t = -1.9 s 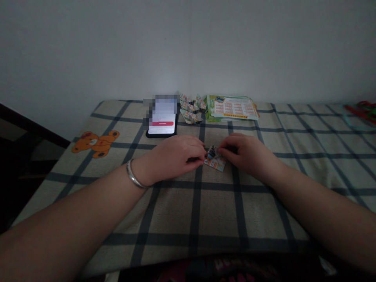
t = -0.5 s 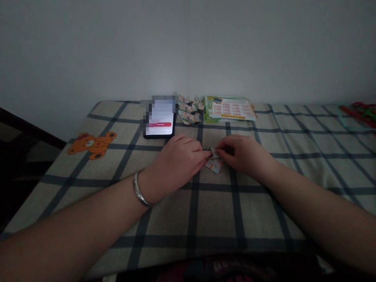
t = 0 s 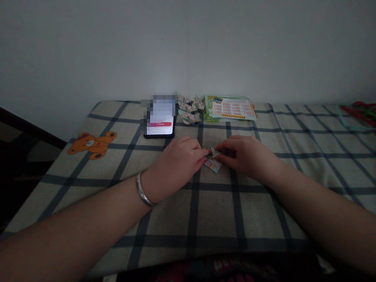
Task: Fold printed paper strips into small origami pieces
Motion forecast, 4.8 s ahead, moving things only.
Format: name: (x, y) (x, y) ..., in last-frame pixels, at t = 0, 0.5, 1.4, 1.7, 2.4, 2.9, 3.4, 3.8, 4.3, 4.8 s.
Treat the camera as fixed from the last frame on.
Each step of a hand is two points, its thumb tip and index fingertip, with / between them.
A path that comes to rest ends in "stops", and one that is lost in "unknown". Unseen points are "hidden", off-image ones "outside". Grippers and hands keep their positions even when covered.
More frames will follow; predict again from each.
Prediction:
left hand: (206, 159)/(208, 155) (207, 155)/(209, 152) (207, 156)/(208, 151) (207, 156)/(208, 155) (206, 162)/(211, 160) (204, 163)/(210, 160) (202, 164)/(210, 161) (200, 165)/(207, 162) (196, 162)/(205, 163) (197, 165)/(202, 165)
right hand: (218, 156)/(216, 153) (217, 156)/(216, 153) (217, 157)/(215, 154) (218, 157)/(216, 155) (218, 157)/(219, 156) (219, 157)/(217, 153) (222, 160)/(218, 162) (226, 161)/(219, 163) (230, 160)/(223, 162) (231, 160)/(225, 164)

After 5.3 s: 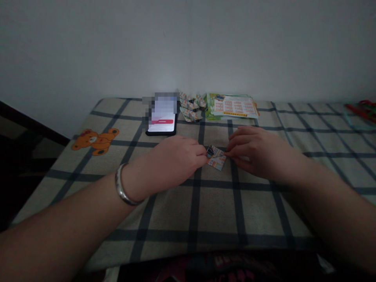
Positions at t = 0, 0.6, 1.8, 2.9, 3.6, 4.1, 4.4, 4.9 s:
small folded printed paper piece: (216, 157) (214, 158) (216, 158) (214, 156) (214, 147) (213, 146) (213, 145) (208, 157)
left hand: (199, 163)/(206, 163) (198, 162)/(201, 164) (204, 160)/(203, 159) (207, 154)/(213, 132) (205, 147)/(208, 149) (202, 144)/(202, 146) (199, 144)/(203, 144) (200, 150)/(206, 148)
right hand: (232, 157)/(228, 162) (227, 162)/(221, 158) (225, 158)/(227, 158) (219, 153)/(221, 149) (224, 151)/(222, 149) (225, 149)/(219, 148) (227, 148)/(219, 146) (220, 166)/(213, 167)

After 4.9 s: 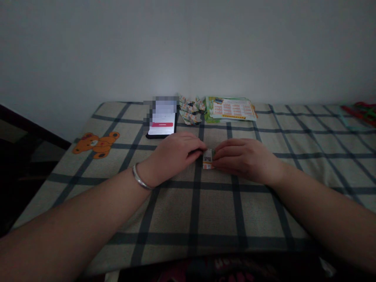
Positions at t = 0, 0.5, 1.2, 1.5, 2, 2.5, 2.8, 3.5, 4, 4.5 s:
left hand: (200, 152)/(205, 150) (208, 165)/(209, 160) (207, 164)/(207, 161) (208, 166)/(206, 162) (208, 166)/(205, 165) (205, 165)/(204, 166) (204, 164)/(203, 167) (205, 165)/(205, 164) (205, 162)/(210, 154) (205, 162)/(210, 158)
right hand: (219, 169)/(213, 169) (218, 166)/(222, 166) (218, 168)/(221, 169) (219, 171)/(222, 172) (218, 168)/(219, 169) (221, 165)/(223, 168) (225, 163)/(224, 165) (220, 163)/(220, 164) (217, 158)/(220, 161) (218, 157)/(217, 159)

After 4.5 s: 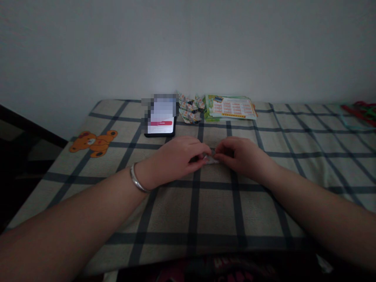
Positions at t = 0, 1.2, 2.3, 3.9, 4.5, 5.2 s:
left hand: (205, 161)/(210, 157) (201, 164)/(203, 164) (201, 167)/(202, 168) (197, 170)/(196, 171) unknown
right hand: (217, 156)/(217, 158) (217, 157)/(213, 155) (219, 164)/(216, 168) (234, 163)/(225, 167) (236, 164)/(229, 166) (220, 161)/(218, 162)

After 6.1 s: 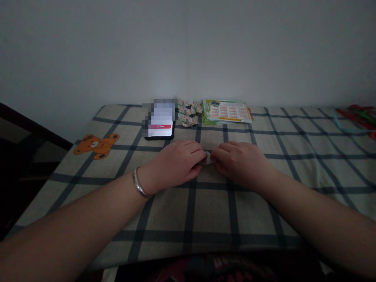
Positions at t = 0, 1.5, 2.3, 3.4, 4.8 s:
left hand: (199, 165)/(200, 163) (199, 153)/(203, 150) (203, 166)/(211, 142) (204, 163)/(211, 143) (205, 156)/(204, 153)
right hand: (217, 160)/(218, 161) (211, 159)/(209, 157) (208, 152)/(210, 153) (209, 153)/(209, 150) (208, 156)/(207, 156)

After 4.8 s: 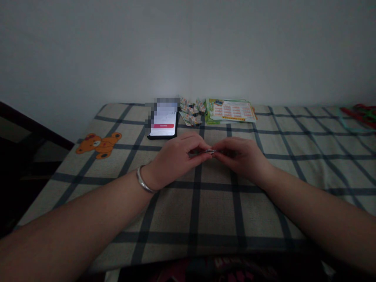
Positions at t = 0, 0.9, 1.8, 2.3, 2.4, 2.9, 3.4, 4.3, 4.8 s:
left hand: (211, 155)/(209, 153) (209, 156)/(206, 156) (208, 156)/(201, 157) (207, 157)/(201, 157) (206, 156)/(202, 158) (205, 154)/(203, 152) (211, 152)/(208, 150) (203, 152)/(197, 150) (206, 154)/(206, 150)
right hand: (214, 155)/(212, 155) (216, 155)/(215, 157) (213, 156)/(215, 157) (215, 155)/(216, 156) (214, 156)/(218, 158) (214, 155)/(220, 158) (216, 153)/(217, 153) (221, 149)/(210, 144) (214, 153)/(212, 153)

